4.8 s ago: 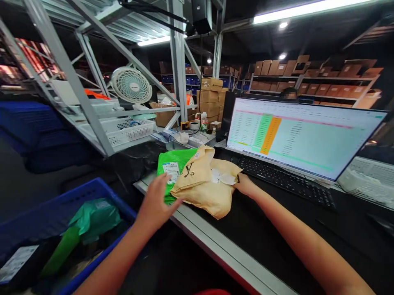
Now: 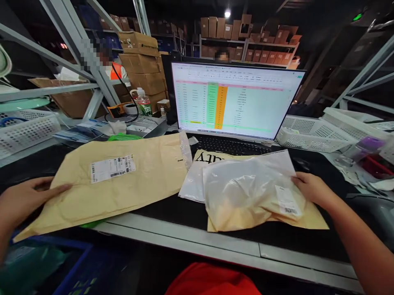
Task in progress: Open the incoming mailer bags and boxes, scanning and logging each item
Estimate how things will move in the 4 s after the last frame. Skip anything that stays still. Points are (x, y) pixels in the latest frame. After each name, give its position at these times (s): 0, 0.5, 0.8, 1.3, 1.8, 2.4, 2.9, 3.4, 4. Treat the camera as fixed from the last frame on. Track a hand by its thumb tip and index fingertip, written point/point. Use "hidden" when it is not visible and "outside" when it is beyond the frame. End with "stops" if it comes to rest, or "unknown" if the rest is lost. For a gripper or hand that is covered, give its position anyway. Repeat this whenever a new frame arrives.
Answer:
yellow padded mailer: (114, 180) (98, 181) stops
white and yellow zip bag with large label: (255, 193) (264, 198) stops
white and yellow zip bag with small label: (200, 174) (200, 174) (200, 174) (198, 171) (161, 220) (170, 185) stops
left hand: (73, 176)/(62, 184) (196, 204)/(216, 193) (213, 201)/(229, 196) (188, 192)/(202, 188) (138, 134)/(136, 138) (147, 148)/(145, 154) (189, 203)/(193, 193) (199, 208)/(204, 204) (202, 208)/(207, 205)

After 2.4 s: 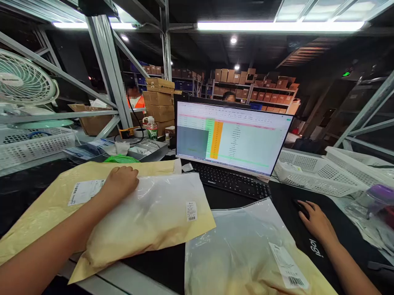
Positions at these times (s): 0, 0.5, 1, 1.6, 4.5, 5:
gray barcode scanner: (383, 272) (383, 272) (383, 272) (383, 272) (263, 231) (318, 264)
left hand: (136, 173)/(134, 179) (162, 245)/(170, 231) (173, 254)/(180, 249) (176, 255)/(183, 251) outside/(195, 284) (178, 279)/(189, 264)
right hand: (301, 210)/(299, 201) (301, 211)/(300, 202) (300, 210)/(300, 201) (312, 214)/(315, 205) (249, 242)/(252, 240) unknown

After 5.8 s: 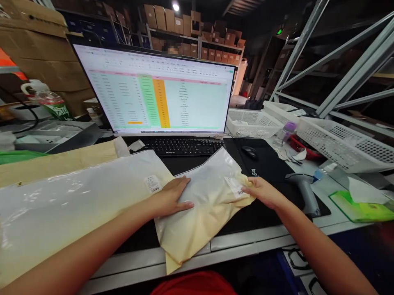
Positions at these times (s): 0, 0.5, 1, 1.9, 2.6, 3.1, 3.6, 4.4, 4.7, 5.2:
white and yellow zip bag with large label: (203, 205) (229, 165) (124, 180) (55, 264) (33, 256) (110, 215) (129, 219) (144, 221) (146, 221) (144, 243)
left hand: (192, 204)/(189, 179) (186, 168)/(181, 175) (32, 166)/(42, 174) outside outside (84, 294)/(95, 260) (133, 233)/(97, 244) (117, 201)/(87, 229) (103, 204)/(74, 233) (152, 272)/(150, 271)
right hand: (240, 187)/(237, 188) (303, 154)/(286, 155) (228, 173)/(226, 163) outside (154, 222)/(153, 219) (194, 198)/(192, 197) (156, 244)/(150, 243) (128, 244)/(115, 222) (148, 262)/(125, 224) (224, 228)/(212, 217)

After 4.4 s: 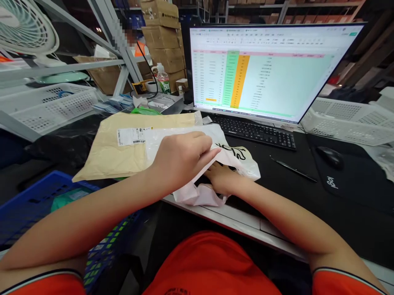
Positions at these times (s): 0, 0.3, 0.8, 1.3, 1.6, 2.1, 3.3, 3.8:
white and yellow zip bag with large label: (219, 172) (220, 172) (217, 186) (220, 183) (216, 191) (238, 180) (174, 154) (174, 154)
left hand: (218, 146)/(198, 157) (212, 144)/(193, 156) (222, 208)/(221, 206) (280, 211)/(278, 201) (261, 209)/(263, 215) (188, 192)/(182, 201) (223, 140)/(216, 135) (219, 146)/(211, 150)
right hand: (200, 184)/(193, 166) (210, 203)/(199, 171) (284, 213)/(274, 197) (289, 197)/(284, 195) (292, 208)/(288, 209) (315, 193)/(310, 189) (317, 155)/(325, 149) (319, 154)/(324, 150)

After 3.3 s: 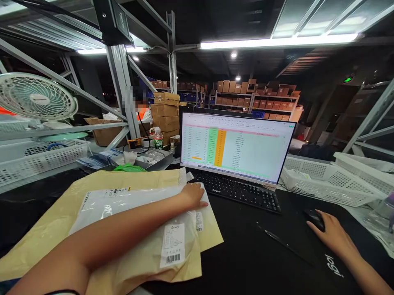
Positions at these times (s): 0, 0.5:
left hand: (207, 203)/(200, 197) (202, 211)/(194, 216)

